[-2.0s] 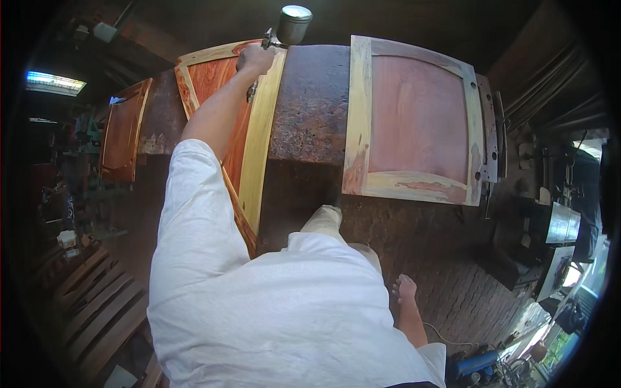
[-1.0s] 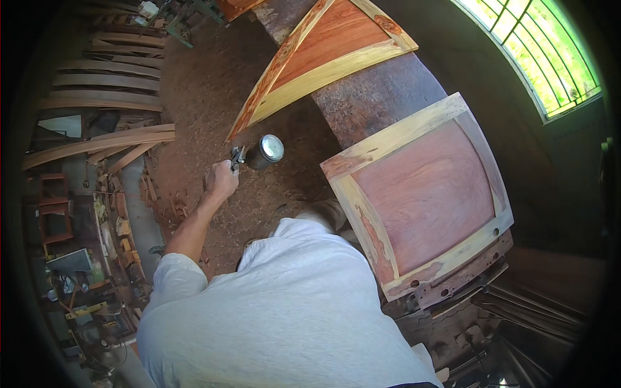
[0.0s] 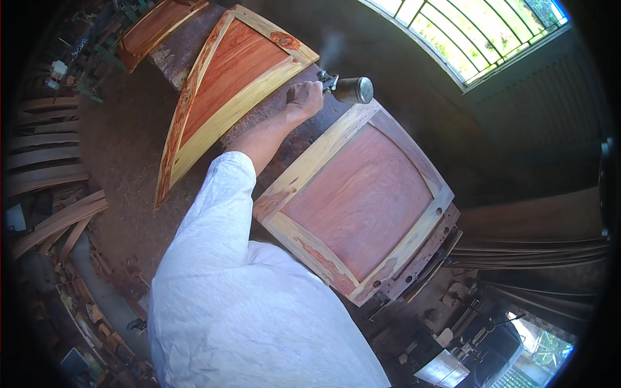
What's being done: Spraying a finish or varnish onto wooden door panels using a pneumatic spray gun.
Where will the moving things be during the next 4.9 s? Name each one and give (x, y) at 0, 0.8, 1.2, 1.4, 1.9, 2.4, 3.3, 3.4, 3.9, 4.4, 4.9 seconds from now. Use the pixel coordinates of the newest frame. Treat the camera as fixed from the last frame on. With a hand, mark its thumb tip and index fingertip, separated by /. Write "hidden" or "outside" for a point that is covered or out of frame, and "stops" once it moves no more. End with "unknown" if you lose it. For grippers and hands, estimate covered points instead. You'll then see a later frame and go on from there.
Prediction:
spray gun with metal cup: (340, 88) (149, 219) (142, 161) (141, 200) (139, 130) (135, 193) (180, 44) (188, 33) (190, 25) (141, 139) (156, 95)
yellowish air hose: hidden (156, 320) hidden hidden hidden hidden (134, 92) (142, 84) (151, 74) (148, 65) (146, 56)
left hand: (319, 93)/(314, 93) (151, 237)/(150, 243) (141, 177)/(143, 183) (136, 216)/(134, 221) (137, 145)/(137, 151) (126, 199)/(126, 201) (172, 54)/(175, 57) (182, 43)/(184, 46) (185, 34)/(185, 39) (135, 135)/(137, 134) (147, 98)/(145, 100)
right hand: (363, 293)/(358, 293) (344, 270)/(341, 272) (302, 280)/(303, 280) (272, 274)/(277, 273) (273, 268)/(277, 268) (180, 277)/(190, 279) (178, 223)/(175, 226) (167, 227)/(165, 231) (140, 195)/(147, 200) (135, 213)/(135, 214) (147, 214)/(148, 218)

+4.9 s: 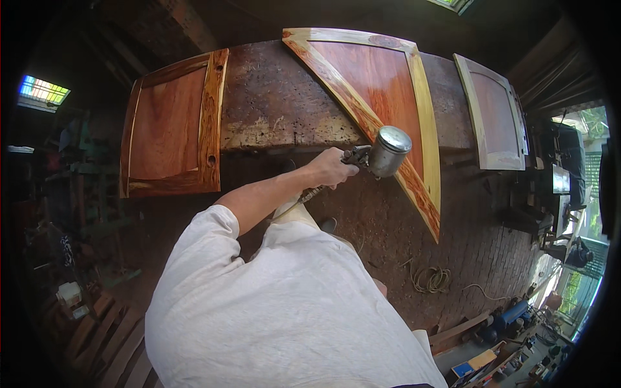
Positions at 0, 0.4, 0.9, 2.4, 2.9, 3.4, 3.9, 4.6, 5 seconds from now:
spray gun with metal cup: (376, 155) (250, 25) (241, 29) (391, 4) outside outside outside (366, 8) (398, 23)
yellowish air hose: (234, 150) (220, 145) (188, 101) (295, 27) outside (210, 17) (250, 58) (284, 93) (313, 103)
left hand: (357, 171)/(349, 177) (248, 38)/(248, 44) (236, 39)/(235, 43) (382, 11)/(379, 14) outside outside outside/(329, 4) (354, 19)/(346, 23) (388, 32)/(378, 36)
right hand: (367, 284)/(370, 285) (377, 242)/(375, 243) (356, 181)/(361, 182) (266, 109)/(261, 100) (262, 107)/(261, 97) (286, 122)/(287, 121) (337, 205)/(336, 208) (380, 248)/(376, 250) (379, 245)/(376, 247)

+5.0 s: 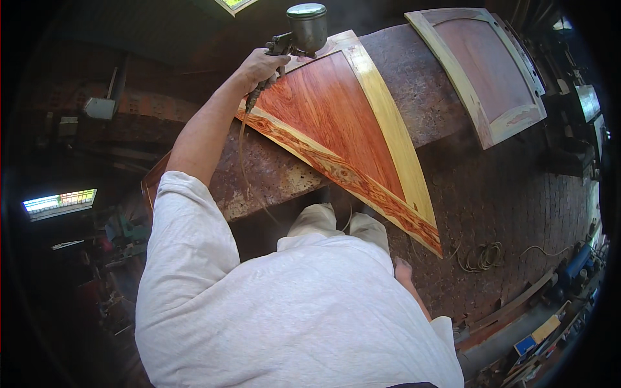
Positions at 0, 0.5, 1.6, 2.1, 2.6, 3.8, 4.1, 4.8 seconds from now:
spray gun with metal cup: (294, 39) (226, 84) (224, 120) (226, 135) (217, 137) (374, 248) (395, 274) (421, 291)
yellowish air hose: (248, 184) (213, 220) (242, 236) (233, 247) (254, 240) (363, 335) (377, 343) (433, 326)
left hand: (289, 59)/(282, 69) (220, 102)/(214, 112) (230, 142)/(230, 149) (234, 157)/(235, 163) (225, 157)/(226, 160) (379, 271)/(376, 276) (395, 291)/(393, 296) (423, 306)/(419, 311)
right hand: (397, 256)/(397, 257) (389, 248)/(389, 248) (395, 249)/(395, 249) (396, 254)/(397, 253) (394, 272)/(393, 272) (438, 273)/(436, 272) (452, 278)/(451, 278) (474, 270)/(474, 272)

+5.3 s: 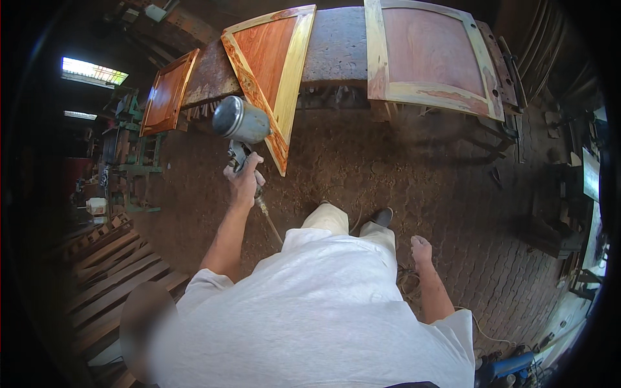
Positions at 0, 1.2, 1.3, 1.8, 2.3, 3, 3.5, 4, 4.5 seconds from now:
spray gun with metal cup: (241, 136) (311, 50) (303, 68) (279, 95) (252, 19) (255, 28) (262, 44) (244, 12) (266, 50)
yellowish air hose: (276, 233) (318, 165) (325, 179) (335, 167) (291, 100) (320, 81) (346, 95) (298, 77) (357, 90)
left hand: (255, 155)/(257, 159) (313, 200)/(311, 201) (315, 213)/(313, 216) (324, 233)/(328, 239) (321, 191)/(322, 200) (318, 186)/(316, 193) (325, 239)/(328, 244) (311, 172)/(310, 184) (319, 203)/(318, 211)
right hand: (411, 238)/(412, 238) (299, 69)/(303, 68) (293, 89)/(296, 88) (276, 114)/(280, 118) (250, 32)/(253, 35) (259, 39)/(266, 42) (269, 52)/(274, 55) (244, 23)/(251, 25) (278, 57)/(286, 60)

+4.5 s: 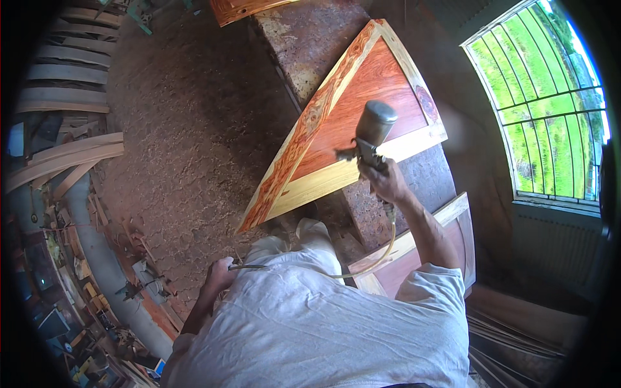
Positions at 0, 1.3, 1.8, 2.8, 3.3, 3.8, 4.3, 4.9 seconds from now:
spray gun with metal cup: (370, 139) (395, 135) (422, 135) (420, 142) (414, 148) (440, 150) (390, 168) (448, 160)
yellowish air hose: (349, 275) (344, 266) (346, 257) (341, 266) (343, 269) (347, 264) (361, 288) (342, 270)
left hand: (239, 267)/(232, 267) (241, 256)/(231, 257) (249, 260)/(240, 256) (240, 251)/(232, 253) (242, 249)/(236, 249) (254, 254)/(244, 250) (250, 247)/(240, 246) (256, 256)/(246, 252)
right hand: (362, 167)/(362, 172) (382, 153)/(381, 160) (407, 148)/(403, 155) (403, 157)/(400, 166) (397, 165)/(395, 169) (424, 159)/(419, 167) (377, 194)/(376, 196) (428, 171)/(426, 175)

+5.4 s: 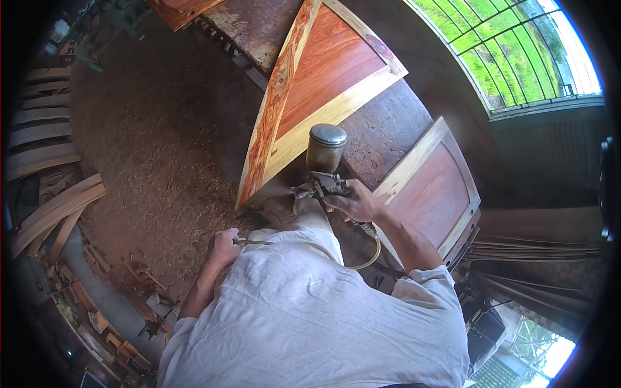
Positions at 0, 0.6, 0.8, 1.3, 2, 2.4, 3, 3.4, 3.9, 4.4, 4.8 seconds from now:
spray gun with metal cup: (325, 170) (424, 98) (445, 88) (406, 40) (368, 20) (401, 131) (396, 138) (396, 142) (401, 138) stops
triangular wooden door panel: (316, 82) (316, 82) (316, 82) (316, 82) (316, 82) (316, 82) (316, 82) (316, 82) (316, 82) (320, 71) (307, 58)
yellowish air hose: (354, 268) (351, 208) (357, 182) (368, 158) (359, 159) (339, 202) (319, 181) (326, 182) (346, 179) stops
left hand: (242, 242)/(235, 241) (261, 227)/(250, 224) (267, 221)/(256, 218) (282, 223)/(265, 222) (275, 223)/(263, 222) (262, 238)/(252, 227) (228, 247)/(224, 248) (227, 218)/(228, 226) (228, 199)/(233, 210) (249, 130)/(255, 141) (232, 89)/(243, 105)
right hand: (329, 197)/(332, 202) (410, 104)/(406, 113) (426, 94)/(422, 102) (393, 51)/(395, 57) (360, 36)/(360, 41) (383, 130)/(381, 134) (382, 137)/(385, 137) (377, 148)/(375, 151) (410, 84)/(408, 89) (412, 73)/(412, 84) (405, 58)/(404, 72)

